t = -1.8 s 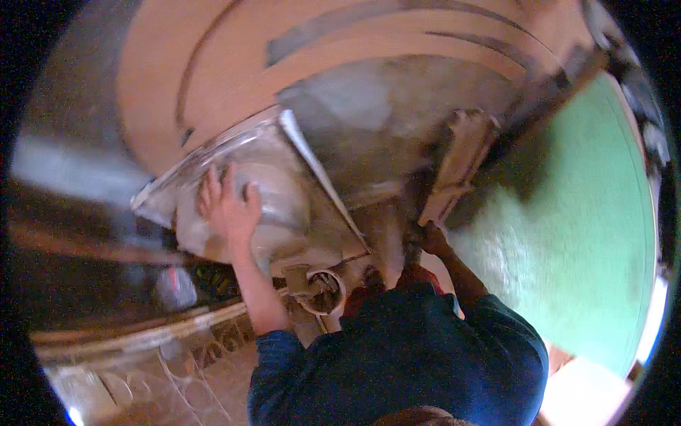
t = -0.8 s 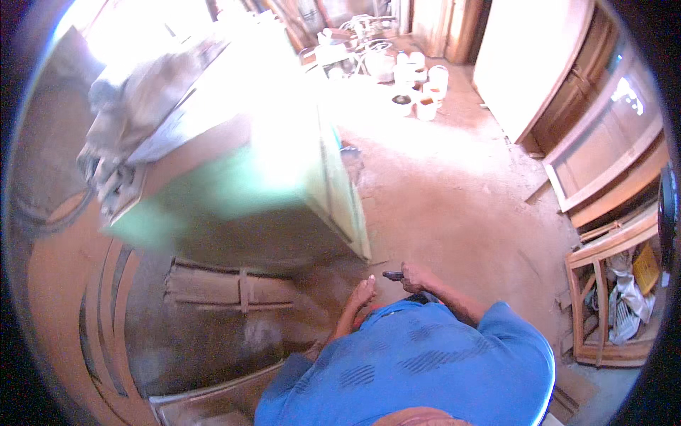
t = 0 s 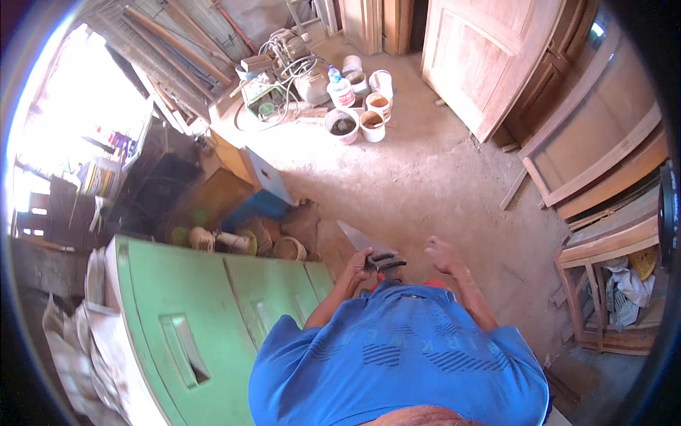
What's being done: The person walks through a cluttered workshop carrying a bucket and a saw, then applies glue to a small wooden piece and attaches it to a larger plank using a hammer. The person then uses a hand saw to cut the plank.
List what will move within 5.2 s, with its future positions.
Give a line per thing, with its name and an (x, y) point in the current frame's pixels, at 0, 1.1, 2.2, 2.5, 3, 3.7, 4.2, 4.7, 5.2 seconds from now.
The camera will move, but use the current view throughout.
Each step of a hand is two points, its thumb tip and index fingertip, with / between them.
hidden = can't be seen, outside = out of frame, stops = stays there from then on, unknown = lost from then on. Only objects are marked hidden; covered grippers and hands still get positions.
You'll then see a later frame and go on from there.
hand saw with black handle: (368, 247) (368, 150) (401, 135) (385, 131) (323, 120) (260, 110) (212, 118) (186, 125) (169, 136)
white glue bucket: (381, 84) (381, 84) (387, 90) (401, 86) (415, 83) (311, 100) (243, 99) (219, 98) (202, 104)
round white bucket lid: (381, 80) (381, 80) (385, 86) (399, 82) (412, 79) (308, 96) (239, 93) (215, 94) (198, 102)
flat wooden glue stick: hidden (375, 61) (377, 75) (390, 68) (393, 65) (293, 89) (229, 88) (203, 92) (186, 102)
left hand: (371, 249)/(378, 251) (356, 148)/(360, 147) (402, 134)/(408, 134) (383, 130)/(389, 132) (324, 120)/(327, 121) (263, 112)/(265, 111) (213, 119)/(215, 118) (183, 126)/(188, 125) (167, 139)/(171, 136)
right hand: (428, 257)/(426, 251) (401, 95)/(404, 98) (393, 89)/(393, 92) (404, 82)/(405, 84) (409, 72)/(411, 75) (307, 86)/(309, 88) (242, 89)/(244, 90) (217, 92)/(217, 92) (199, 102)/(198, 102)

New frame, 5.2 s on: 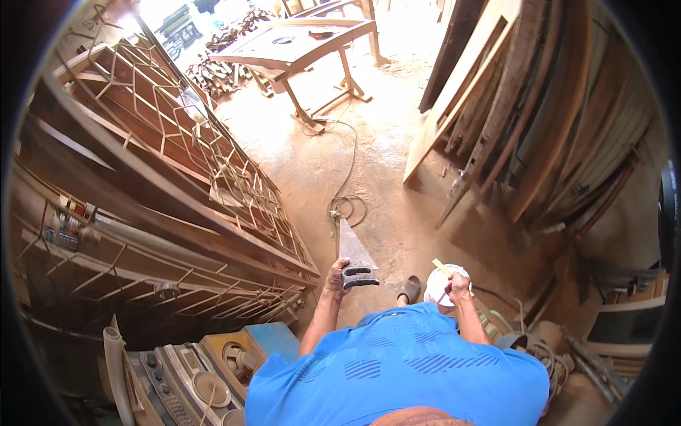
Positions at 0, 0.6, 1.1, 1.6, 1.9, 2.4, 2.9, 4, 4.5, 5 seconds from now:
hand saw with black handle: (354, 257) (347, 174) (361, 109) (374, 62) (391, 43) (409, 34) (420, 32) (460, 27) (489, 22) (493, 15)
white glue bucket: (446, 288) (404, 169) (402, 128) (403, 77) (413, 63) (425, 61) (453, 54) (491, 52) (501, 55) (513, 50)
round white bucket lid: (448, 285) (407, 166) (403, 127) (404, 75) (414, 63) (426, 61) (454, 54) (493, 52) (502, 55) (514, 50)
flat wooden glue stick: (443, 268) (401, 158) (396, 119) (401, 70) (412, 58) (425, 56) (455, 50) (493, 49) (505, 48) (515, 48)
left hand: (345, 259)/(356, 261) (340, 168)/(351, 171) (354, 102)/(358, 105) (369, 58)/(371, 61) (385, 38)/(386, 41) (405, 29)/(406, 31) (418, 28)/(420, 30) (457, 22)/(459, 23) (488, 18)/(489, 19) (493, 15)/(493, 15)
right hand: (451, 276)/(450, 278) (412, 157)/(411, 160) (405, 114)/(404, 117) (409, 67)/(407, 69) (416, 57)/(414, 60) (431, 54)/(429, 55) (458, 49)/(456, 50) (496, 49)/(495, 50) (504, 52)/(503, 52) (517, 48)/(517, 48)

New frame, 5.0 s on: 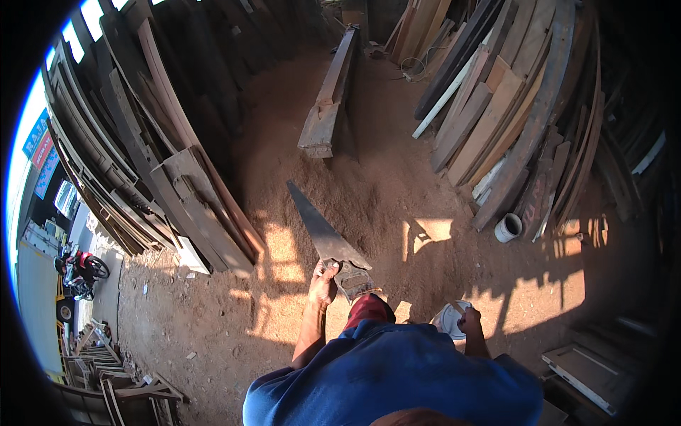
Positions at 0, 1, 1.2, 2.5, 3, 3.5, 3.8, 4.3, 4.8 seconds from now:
hand saw with black handle: (330, 243) (347, 95) (339, 91) (330, 49) (316, 53) (326, 56) stops
white glue bucket: (453, 322) (427, 147) (423, 118) (383, 27) (350, 12) (346, 21) stops
round white bucket lid: (456, 321) (427, 145) (424, 116) (383, 26) (350, 12) (345, 20) stops
flat wooden glue stick: (459, 308) (425, 133) (418, 113) (379, 25) (348, 11) (343, 20) stops
left hand: (337, 265)/(334, 252) (349, 93)/(345, 93) (345, 90)/(341, 91) (332, 44)/(330, 45) (320, 49)/(317, 50) (331, 27)/(325, 33) (329, 22)/(324, 27) (343, 47)/(341, 54) (360, 55)/(350, 59)
right hand: (465, 307)/(466, 312) (425, 143)/(427, 143) (423, 117)/(423, 117) (386, 28)/(386, 30) (355, 12)/(354, 14) (351, 19)/(352, 21) (354, 22)/(355, 24) (351, 35)/(350, 35) (351, 34)/(350, 33)

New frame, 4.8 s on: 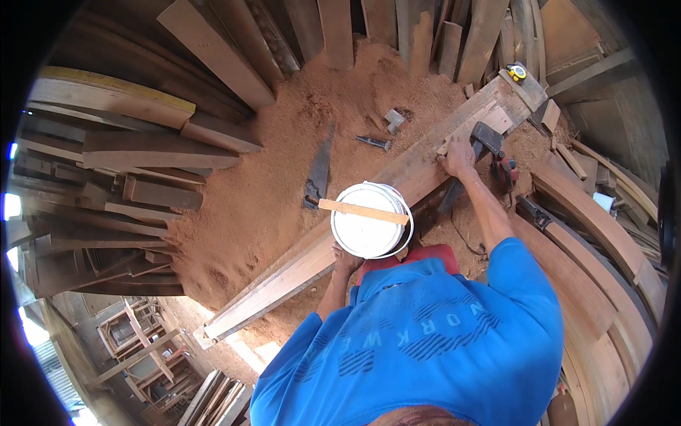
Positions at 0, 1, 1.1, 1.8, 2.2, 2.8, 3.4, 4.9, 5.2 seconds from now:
round white bucket lid: (368, 220) (368, 220) (368, 220) (368, 220) (374, 213) (376, 210) (369, 217) (299, 265) (283, 282)
flat wooden glue stick: (363, 212) (363, 212) (363, 212) (363, 212) (363, 194) (361, 179) (389, 174) (368, 195) (377, 202)
small wooden block: (444, 150) (459, 140) (455, 140) (297, 257) (296, 243) (339, 228) (349, 226) (279, 262) (280, 238)
left hand: (368, 250)/(351, 231) (367, 241)/(344, 226) (369, 239)/(349, 227) (300, 272)/(313, 233) (305, 252)/(293, 232) (341, 244)/(341, 220) (353, 239)/(353, 220) (285, 262)/(276, 261) (285, 249)/(279, 231)
right hand: (442, 158)/(453, 141) (462, 128)/(468, 122) (467, 133)/(457, 135) (300, 262)/(304, 254) (380, 208)/(384, 190) (384, 189)/(389, 184) (404, 196)/(409, 198) (378, 197)/(381, 192) (397, 210)/(400, 204)

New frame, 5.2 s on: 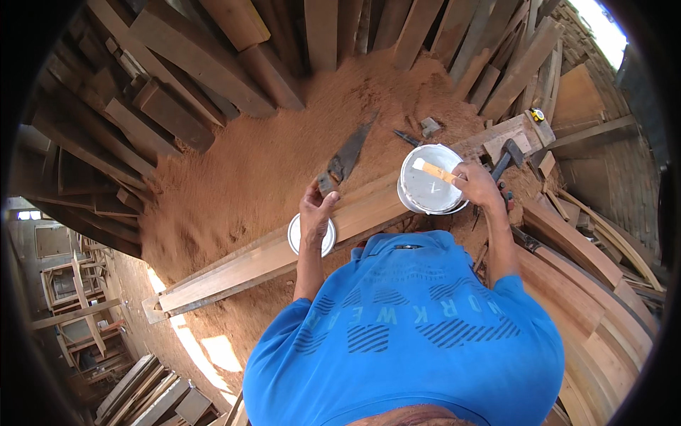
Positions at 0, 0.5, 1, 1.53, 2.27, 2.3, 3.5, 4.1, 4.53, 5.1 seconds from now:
flat wooden glue stick: (436, 171) (425, 152) (401, 166) (397, 172) (415, 166) (414, 168) (423, 159) (419, 182) (415, 145) (444, 150)
small wooden block: (326, 184) (377, 158) (374, 160) (364, 153) (382, 168) (382, 170) (374, 171) (371, 171) (375, 171) (365, 166)
left hand: (336, 193)/(325, 177) (371, 166)/(385, 151) (368, 169)/(376, 154) (372, 166)/(369, 150) (384, 176)/(381, 159) (384, 177)/(381, 159) (378, 189)/(360, 165) (374, 187)/(357, 165) (373, 186)/(365, 163) (361, 186)/(355, 161)
right hand: (456, 180)/(457, 178) (450, 175)/(449, 167) (422, 188)/(422, 183) (420, 193)/(421, 192) (437, 187)/(439, 177) (437, 188)/(439, 177) (449, 178)/(449, 170) (448, 192)/(450, 184) (442, 166)/(444, 156) (470, 162)/(472, 159)

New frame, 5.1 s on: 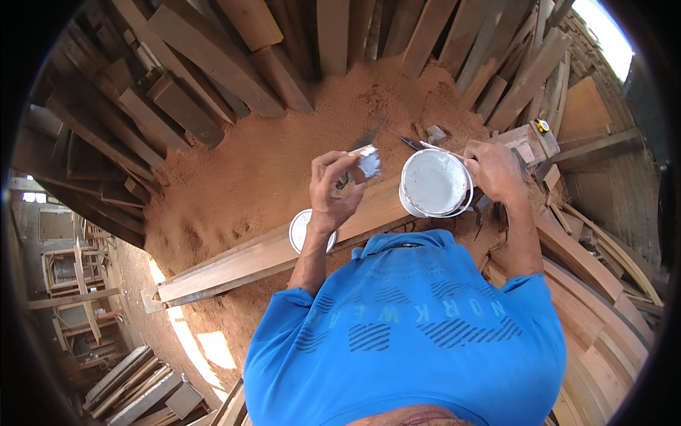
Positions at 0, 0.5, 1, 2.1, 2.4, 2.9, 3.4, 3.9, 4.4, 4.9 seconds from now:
flat wooden glue stick: (444, 151) (421, 177) (444, 179) (416, 162) (404, 167) (457, 143) (462, 144) (461, 115) (467, 116) (456, 131)
small wooden block: (365, 164) (360, 166) (368, 160) (380, 166) (370, 161) (379, 150) (419, 131) (430, 130) (438, 133) (436, 135)
left hand: (361, 184)/(355, 157) (361, 185)/(344, 158) (371, 179)/(355, 151) (377, 185)/(365, 156) (369, 181)/(356, 153) (374, 163)/(370, 145) (429, 148)/(405, 130) (425, 152)/(425, 126) (428, 154)/(440, 136) (429, 155)/(438, 137)
right hand: (470, 165)/(472, 162) (418, 179)/(428, 178) (460, 189)/(457, 189) (441, 178)/(438, 169) (426, 183)/(424, 177) (469, 166)/(468, 153) (478, 153)/(472, 139) (479, 131)/(471, 116) (488, 127)/(480, 113) (483, 141)/(474, 129)

